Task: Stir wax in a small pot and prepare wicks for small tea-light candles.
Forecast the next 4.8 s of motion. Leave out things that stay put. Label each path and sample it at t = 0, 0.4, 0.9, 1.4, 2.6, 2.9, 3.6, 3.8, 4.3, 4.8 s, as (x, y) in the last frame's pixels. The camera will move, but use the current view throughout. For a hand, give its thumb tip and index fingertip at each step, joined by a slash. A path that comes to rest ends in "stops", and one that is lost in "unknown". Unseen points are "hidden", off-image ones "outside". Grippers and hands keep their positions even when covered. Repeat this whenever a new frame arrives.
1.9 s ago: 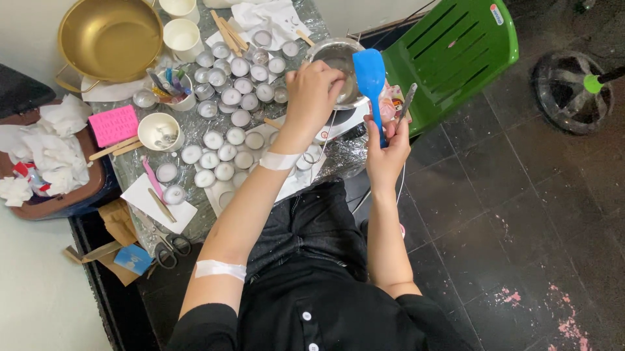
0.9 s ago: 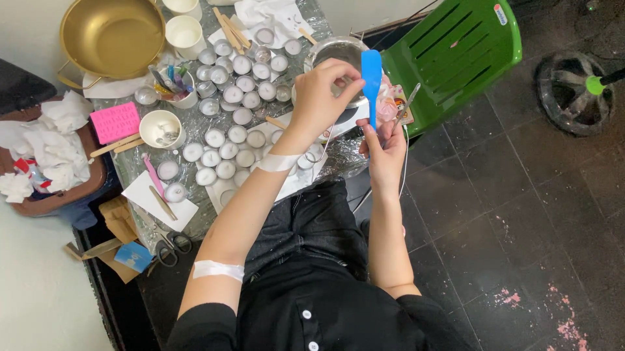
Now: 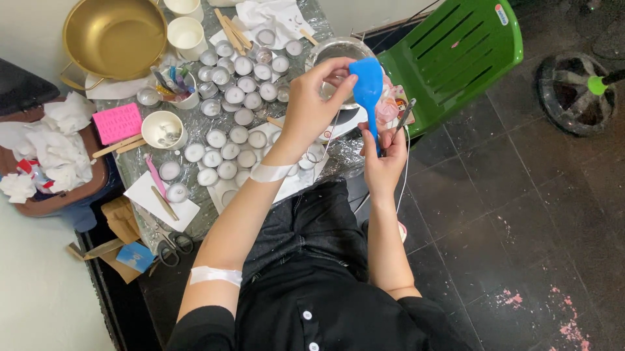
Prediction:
blue silicone spatula: (370, 107) (366, 116) (361, 122) (311, 137) (298, 198) (294, 198) (294, 199) (291, 195) (292, 171) (295, 171)
thin metal stirring spoon: (400, 122) (391, 133) (394, 130) (359, 141) (368, 159) (374, 159) (365, 157) (367, 157) (378, 128) (368, 127)
left hand: (354, 79)/(354, 64) (351, 76)/(345, 75) (335, 85)/(336, 78) (295, 116)/(313, 113) (311, 182)/(308, 160) (307, 181)/(306, 159) (305, 180)/(307, 160) (300, 175)/(305, 155) (308, 149)/(309, 128) (316, 149)/(321, 128)
right hand: (366, 131)/(383, 142) (364, 137)/(377, 148) (364, 142)/(381, 152) (348, 149)/(337, 143) (332, 152)/(344, 154) (340, 156)/(353, 155) (327, 156)/(341, 156) (333, 156)/(345, 154) (331, 128)/(364, 131) (330, 123)/(363, 129)

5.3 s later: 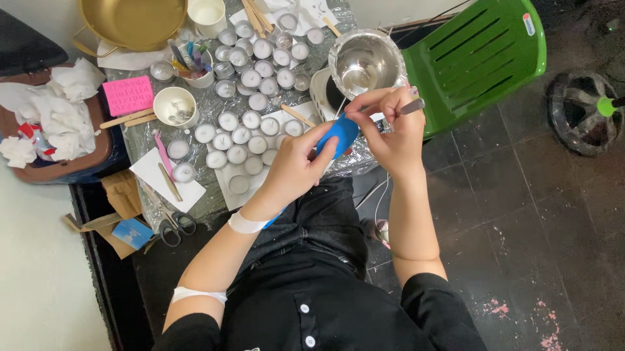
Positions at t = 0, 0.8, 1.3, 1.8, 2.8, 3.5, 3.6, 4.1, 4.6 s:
blue silicone spatula: (311, 164) (287, 166) (290, 160) (303, 163) (302, 166) stops
thin metal stirring spoon: (396, 112) (421, 89) (428, 56) (392, 110) (364, 142) (360, 144) (361, 144) (374, 145) (365, 144)
left hand: (338, 142)/(343, 127) (300, 138)/(307, 126) (291, 134)/(300, 121) (306, 142)/(317, 131) (302, 164)/(317, 149) (300, 163)/(315, 163) (300, 164)/(314, 167) (304, 167)/(319, 160) (302, 165)/(317, 167)
right hand: (351, 109)/(387, 116) (364, 106)/(397, 101) (385, 65)/(411, 73) (337, 125)/(364, 126) (362, 137)/(352, 136) (359, 140)/(346, 139) (357, 139)/(344, 140) (371, 141)/(356, 139) (363, 140)/(349, 142)

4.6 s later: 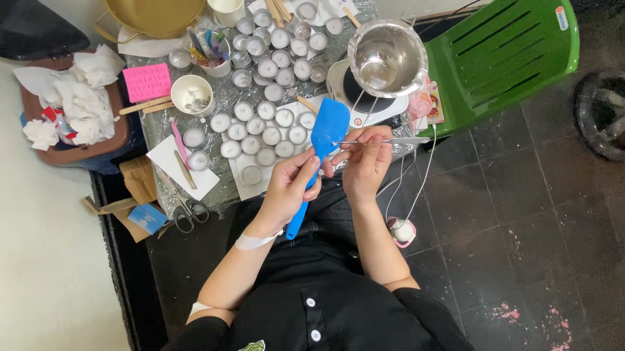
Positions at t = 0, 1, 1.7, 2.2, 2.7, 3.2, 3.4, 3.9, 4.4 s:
blue silicone spatula: (316, 164) (317, 167) (319, 166) (322, 167) (318, 161) (344, 98) (358, 84) stops
thin metal stirring spoon: (381, 141) (375, 145) (375, 146) (370, 148) (374, 132) (428, 50) (440, 68) (431, 77) (446, 64)
left hand: (315, 160)/(331, 162) (319, 164)/(332, 161) (322, 165)/(333, 161) (324, 166)/(336, 157) (320, 156)/(334, 153) (349, 91)/(361, 82) (369, 74)/(377, 71) (375, 77)/(380, 81) (372, 77)/(378, 81)
right hand: (379, 137)/(365, 139) (369, 141)/(356, 140) (372, 141)/(358, 142) (369, 144)/(355, 146) (375, 125)/(358, 129) (414, 38)/(402, 43) (406, 61)/(409, 50) (396, 59)/(404, 50) (427, 49)/(436, 43)

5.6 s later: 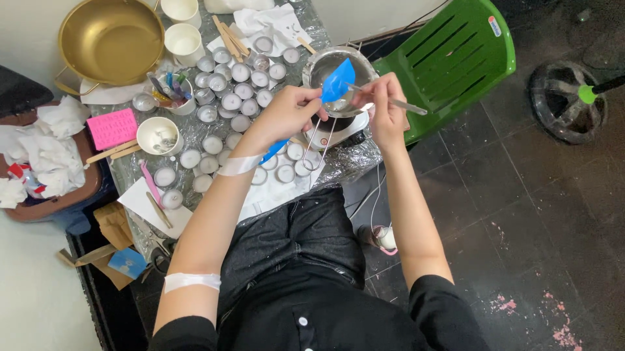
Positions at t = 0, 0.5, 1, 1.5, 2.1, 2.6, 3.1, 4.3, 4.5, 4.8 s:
thin metal stirring spoon: (387, 98) (380, 91) (382, 90) (377, 95) (379, 95) (392, 98) (395, 99) (388, 84) (383, 87) (401, 89)
left hand: (321, 102)/(328, 110) (324, 100)/(326, 111) (324, 99)/(327, 112) (328, 99)/(332, 88) (322, 95)/(325, 78) (321, 92)/(319, 78) (331, 93)/(327, 79) (330, 100)/(327, 90) (332, 100)/(328, 91) (325, 96)/(323, 87)
right hand: (384, 80)/(371, 90) (375, 76)/(364, 84) (378, 75)/(363, 81) (341, 79)/(358, 74) (360, 86)/(366, 82) (398, 85)/(377, 79) (405, 89)/(385, 91) (374, 77)/(376, 86) (369, 81)/(370, 88) (390, 76)/(377, 77)

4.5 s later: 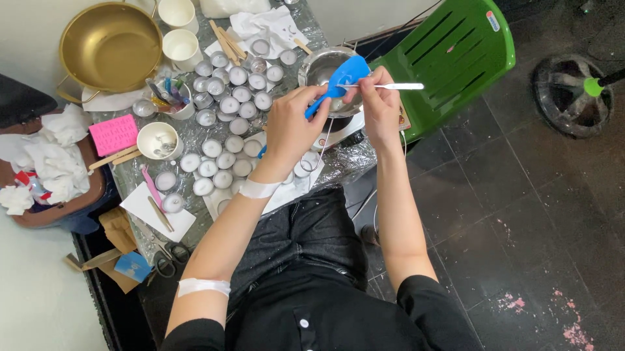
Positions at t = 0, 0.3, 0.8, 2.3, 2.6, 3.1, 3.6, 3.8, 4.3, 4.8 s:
thin metal stirring spoon: (380, 86) (398, 87) (377, 109) (376, 101) (381, 103) (371, 102) (376, 103) (371, 103) (388, 99) (363, 107)
right hand: (365, 80)/(367, 87) (386, 74)/(374, 76) (348, 89)/(356, 90) (381, 78)/(366, 89) (389, 81)/(372, 93) (379, 81)/(363, 91) (383, 82)/(366, 94) (374, 80)/(360, 92) (394, 80)/(372, 81) (341, 88)/(345, 88)

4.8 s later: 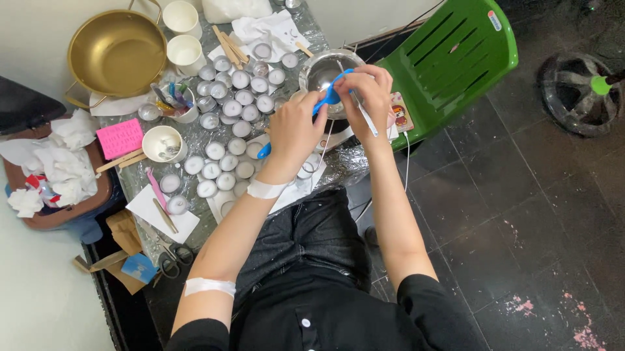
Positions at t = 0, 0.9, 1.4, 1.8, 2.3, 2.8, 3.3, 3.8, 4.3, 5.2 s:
blue silicone spatula: (315, 110) (309, 110) (304, 100) (291, 100) (313, 103) (303, 99) (293, 95) (296, 101) (315, 98) (315, 85)
thin metal stirring spoon: (360, 107) (371, 104) (383, 107) (393, 105) (381, 100) (371, 109) (383, 104) (380, 111) (370, 116) (376, 113)
left hand: (325, 105)/(321, 98) (318, 105)/(316, 99) (316, 94)/(309, 83) (309, 95)/(304, 85) (328, 99)/(325, 81) (316, 93)/(314, 79) (307, 88)/(302, 74) (313, 95)/(309, 86) (334, 89)/(336, 87) (331, 82)/(327, 77)
right hand: (338, 89)/(342, 89) (342, 88)/(354, 85) (372, 81)/(359, 91) (394, 79)/(374, 88) (375, 87)/(369, 89) (358, 96)/(350, 95) (375, 91)/(361, 94) (371, 95)/(357, 98) (363, 105)/(348, 109) (368, 100)/(354, 102)

